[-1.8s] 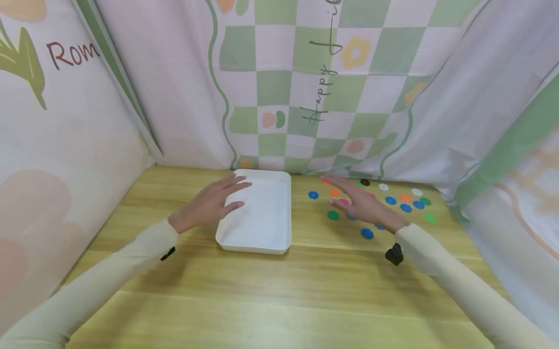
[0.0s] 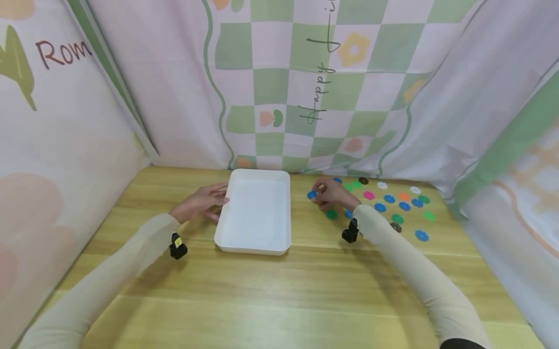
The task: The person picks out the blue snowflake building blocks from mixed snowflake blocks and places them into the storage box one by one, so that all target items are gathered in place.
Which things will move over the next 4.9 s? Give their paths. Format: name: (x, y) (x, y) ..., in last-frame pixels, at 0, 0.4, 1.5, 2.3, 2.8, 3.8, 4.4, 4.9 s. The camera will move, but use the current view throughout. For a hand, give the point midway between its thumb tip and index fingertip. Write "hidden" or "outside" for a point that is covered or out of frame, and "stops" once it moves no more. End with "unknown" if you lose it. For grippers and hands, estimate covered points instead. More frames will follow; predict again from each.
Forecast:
white rectangular tray: (255, 210) (255, 211) (255, 210) (262, 213) (266, 214) stops
blue snowflake block: (312, 195) (310, 195) (288, 172) (261, 181) (252, 183) (248, 189) stops
right hand: (326, 197) (323, 196) (303, 172) (276, 182) (267, 183) (279, 175) (313, 170) (336, 177)

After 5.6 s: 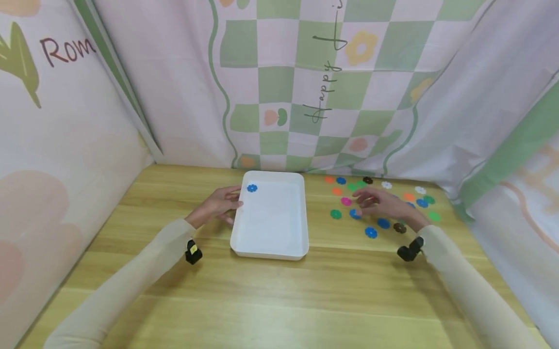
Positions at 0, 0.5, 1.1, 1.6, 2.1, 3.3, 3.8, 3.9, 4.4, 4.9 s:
blue snowflake block: (355, 213) (355, 213) (356, 214) (356, 213) (360, 207) (299, 189) (273, 188) (269, 190) (254, 203) (250, 200)
right hand: (367, 204) (367, 213) (367, 215) (367, 214) (375, 204) (315, 187) (290, 187) (284, 188) (268, 200) (266, 200)

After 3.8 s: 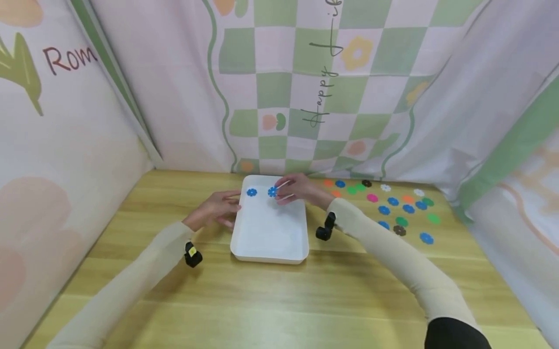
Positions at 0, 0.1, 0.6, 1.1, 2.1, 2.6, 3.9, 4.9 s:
blue snowflake block: (273, 192) (268, 193) (253, 206) stops
right hand: (289, 190) (284, 192) (268, 204) (265, 203) (296, 185) (330, 175) (352, 176) (349, 185)

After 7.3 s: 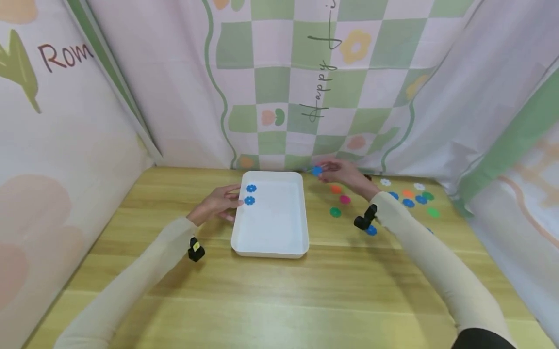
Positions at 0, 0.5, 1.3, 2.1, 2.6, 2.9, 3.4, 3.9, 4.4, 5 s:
blue snowflake block: (317, 171) (290, 180) (259, 202) (247, 213) stops
right hand: (331, 171) (303, 180) (275, 199) (263, 210) (270, 203) (281, 195) (308, 186) (346, 187) (372, 207) (378, 225)

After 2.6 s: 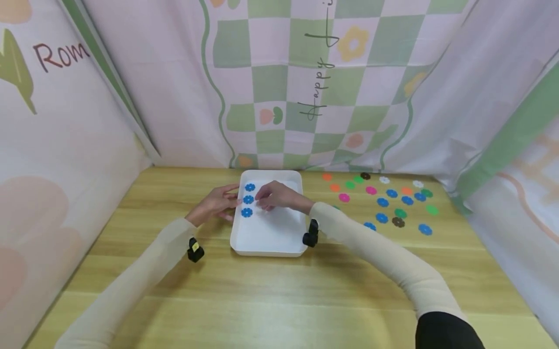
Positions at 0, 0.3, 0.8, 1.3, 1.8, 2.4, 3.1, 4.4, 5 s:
blue snowflake block: (369, 226) (369, 226) (369, 226) (369, 226) (369, 226) (369, 226) (365, 221) (360, 217) (334, 200)
right hand: (269, 201) (279, 193) (307, 185) (344, 186) (371, 204) (377, 223) (375, 222) (371, 212) (349, 197)

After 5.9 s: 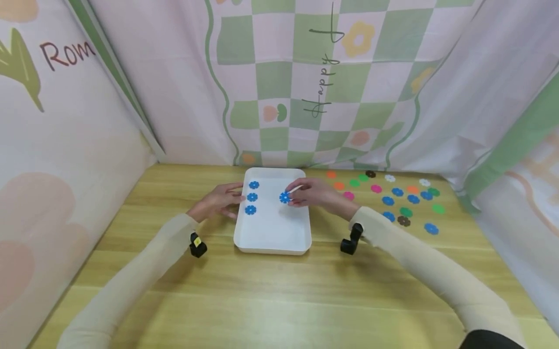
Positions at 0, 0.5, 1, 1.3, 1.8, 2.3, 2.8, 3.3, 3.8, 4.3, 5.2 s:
blue snowflake block: (286, 198) (260, 216) (251, 221) stops
right hand: (300, 195) (276, 211) (266, 217) (263, 220) (272, 211) (292, 195) (328, 185) (367, 180) (395, 184) (398, 197) (398, 200)

